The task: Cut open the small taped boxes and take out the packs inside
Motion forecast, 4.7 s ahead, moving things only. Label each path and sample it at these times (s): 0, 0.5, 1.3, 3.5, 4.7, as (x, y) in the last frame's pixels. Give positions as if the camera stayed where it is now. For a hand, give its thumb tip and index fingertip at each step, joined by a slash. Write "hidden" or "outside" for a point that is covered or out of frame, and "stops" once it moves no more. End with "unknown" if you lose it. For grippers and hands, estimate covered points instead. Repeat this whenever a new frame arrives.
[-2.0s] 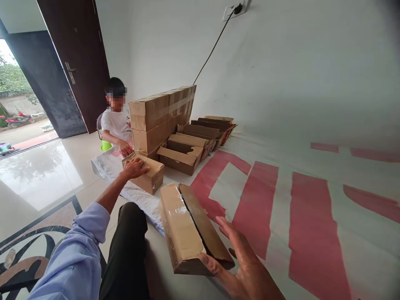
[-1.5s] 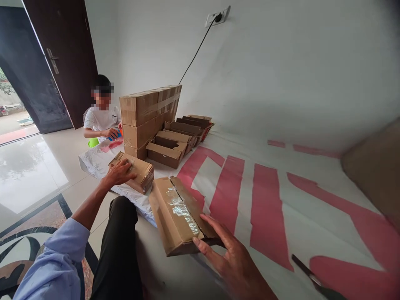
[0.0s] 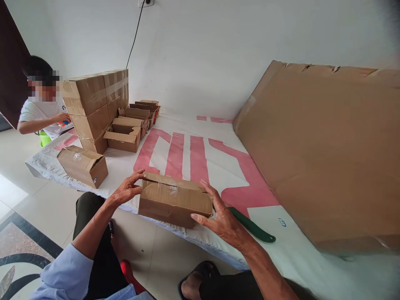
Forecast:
green-handled knife: (251, 227) (238, 215) (203, 185) hidden (264, 232)
left hand: (146, 190)/(150, 182) (150, 191)/(153, 183) (152, 191)/(153, 184) (151, 192)/(153, 173) (153, 208)/(161, 175)
right hand: (193, 210)/(198, 182) (242, 219)/(246, 218) (210, 187)/(207, 191) unknown

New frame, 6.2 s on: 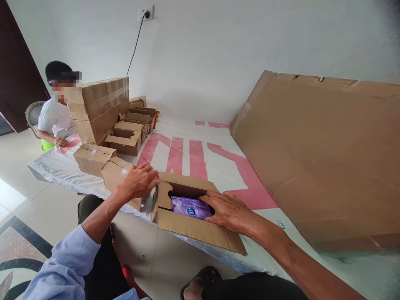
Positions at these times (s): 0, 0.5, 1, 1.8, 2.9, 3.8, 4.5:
small taped cardboard box: (191, 215) (192, 212) (193, 213) (189, 212) (168, 205) (163, 199) (163, 199)
small taped cardboard box: (94, 158) (94, 158) (94, 158) (81, 162) (73, 166) (75, 163) (75, 163)
small taped cardboard box: (124, 180) (116, 187) (106, 185) stops
purple tissue pack: (191, 208) (192, 206) (191, 204) (191, 204) (165, 197) (174, 187) (182, 172)
left hand: (157, 181)/(155, 180) (134, 176)/(131, 177) (176, 199)/(175, 185) (124, 163)/(119, 166) (113, 166)/(106, 172) (125, 162)/(128, 159) (170, 180)/(170, 165)
right hand: (206, 215)/(197, 204) (205, 213)/(198, 202) (202, 210)/(196, 202) (199, 209)/(199, 199) (174, 200)/(174, 192) (186, 189)/(185, 180) (198, 169)/(195, 159)

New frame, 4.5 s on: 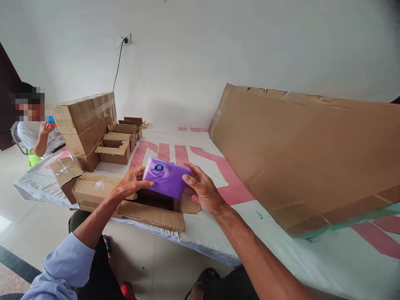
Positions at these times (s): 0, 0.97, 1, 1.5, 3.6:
purple tissue pack: (167, 178) (160, 170) (160, 170) (160, 172) (188, 177)
left hand: (157, 185)/(156, 172) (153, 178)/(154, 170) (153, 178)/(154, 170) (152, 180)/(154, 172) (120, 152)/(108, 145)
right hand: (180, 174)/(178, 164) (168, 174)/(164, 171) (168, 174)/(164, 171) (168, 176)/(164, 170) (190, 183)/(192, 183)

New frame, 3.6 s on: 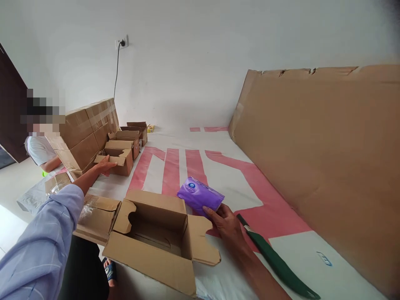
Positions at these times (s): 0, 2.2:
small taped cardboard box: (156, 236) (162, 185)
open empty cardboard box: (116, 162) (126, 152)
left hand: (119, 164)/(107, 156) (141, 200)/(147, 205)

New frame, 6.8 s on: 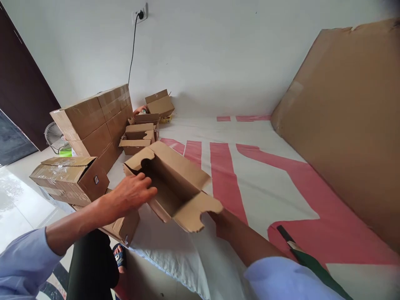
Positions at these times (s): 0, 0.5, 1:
small taped cardboard box: (169, 185) (137, 169) hidden
left hand: (142, 194)/(147, 197) (129, 173)/(132, 174) unknown

